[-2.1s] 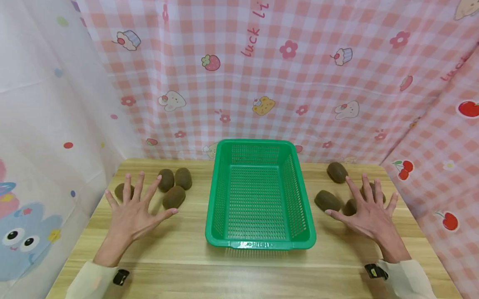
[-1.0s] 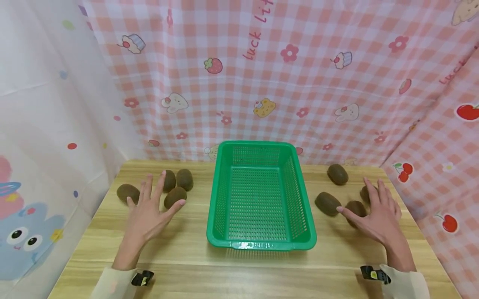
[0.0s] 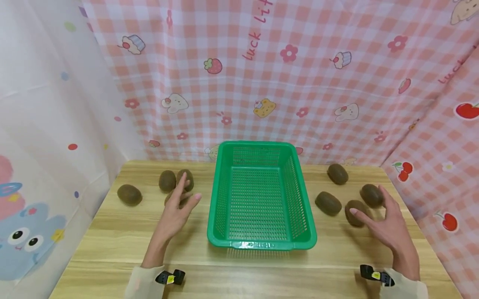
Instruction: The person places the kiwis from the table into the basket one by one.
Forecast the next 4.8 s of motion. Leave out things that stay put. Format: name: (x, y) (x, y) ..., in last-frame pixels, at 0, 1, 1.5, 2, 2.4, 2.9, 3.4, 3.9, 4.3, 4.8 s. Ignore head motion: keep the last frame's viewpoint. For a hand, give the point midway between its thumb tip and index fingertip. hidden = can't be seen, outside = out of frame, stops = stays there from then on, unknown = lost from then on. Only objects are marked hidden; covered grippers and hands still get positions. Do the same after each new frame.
brown kiwi: (357, 213) (357, 213) (357, 212) (355, 212) (357, 210) (358, 204) (357, 199) (348, 194) (344, 191) (340, 186)
left hand: (193, 182) (212, 189) (214, 192) stops
right hand: (361, 194) (349, 202) (348, 204) (347, 204) (348, 201) (349, 197) (349, 192) (344, 188) (338, 185) (333, 179)

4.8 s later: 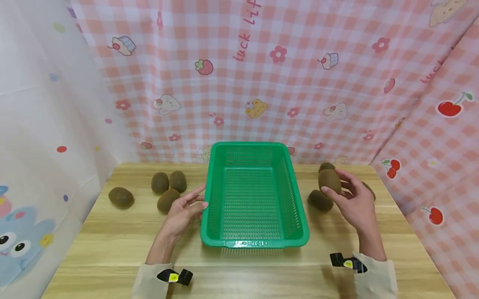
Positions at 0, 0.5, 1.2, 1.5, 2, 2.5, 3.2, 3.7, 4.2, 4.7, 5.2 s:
brown kiwi: (329, 183) (322, 177) (310, 168) (302, 167) (286, 165) (276, 168) (268, 230) stops
right hand: (324, 177) (315, 171) (305, 162) (296, 161) (279, 160) (270, 165) (276, 167) (283, 161) (294, 161) (304, 166) (311, 177)

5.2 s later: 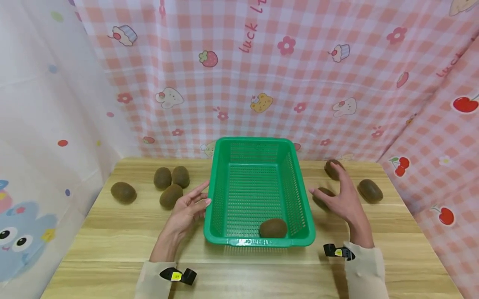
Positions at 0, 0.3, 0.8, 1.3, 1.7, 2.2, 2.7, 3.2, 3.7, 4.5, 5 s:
brown kiwi: (324, 199) (324, 199) (324, 199) (327, 199) (327, 199) (326, 197) (327, 192) (328, 189) (327, 185) (325, 178) (318, 172)
right hand: (318, 174) (321, 178) (326, 184) (320, 192) (319, 193) (319, 191) (320, 187) (321, 185) (321, 181) (319, 175) (311, 168)

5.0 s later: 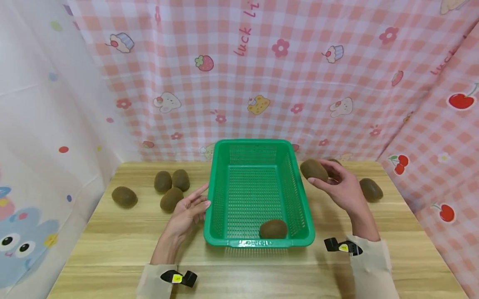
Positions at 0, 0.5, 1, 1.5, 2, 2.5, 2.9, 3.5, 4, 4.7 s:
brown kiwi: (314, 171) (303, 164) (294, 163) (283, 166) (284, 170) (236, 198) stops
right hand: (309, 168) (298, 161) (288, 161) (278, 164) (279, 166) (282, 163) (287, 158) (297, 156) (307, 157) (329, 156)

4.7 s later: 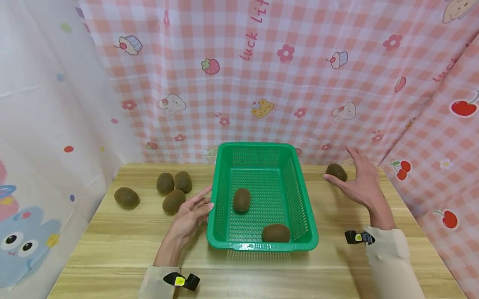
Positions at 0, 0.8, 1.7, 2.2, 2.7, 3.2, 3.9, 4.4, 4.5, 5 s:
brown kiwi: (373, 194) (373, 194) (373, 194) (373, 194) (372, 195) (370, 195) (369, 192) (362, 187) (360, 186) (353, 183)
right hand: (332, 160) (354, 169) (366, 177) (363, 183) (363, 188) (363, 188) (360, 186) (354, 183) (353, 182) (346, 179)

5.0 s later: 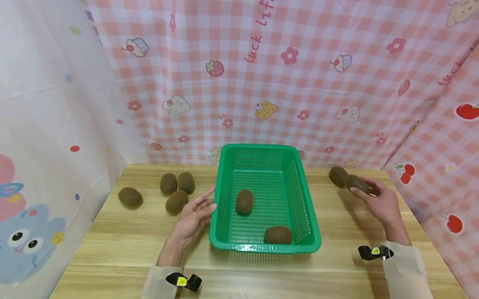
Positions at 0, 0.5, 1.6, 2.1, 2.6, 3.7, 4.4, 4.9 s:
brown kiwi: (357, 185) (351, 183) (339, 178) (332, 175) (323, 172) (302, 169) (273, 208) (273, 208)
right hand: (349, 181) (345, 179) (332, 174) (325, 171) (317, 169) (296, 167) (289, 168) (295, 167)

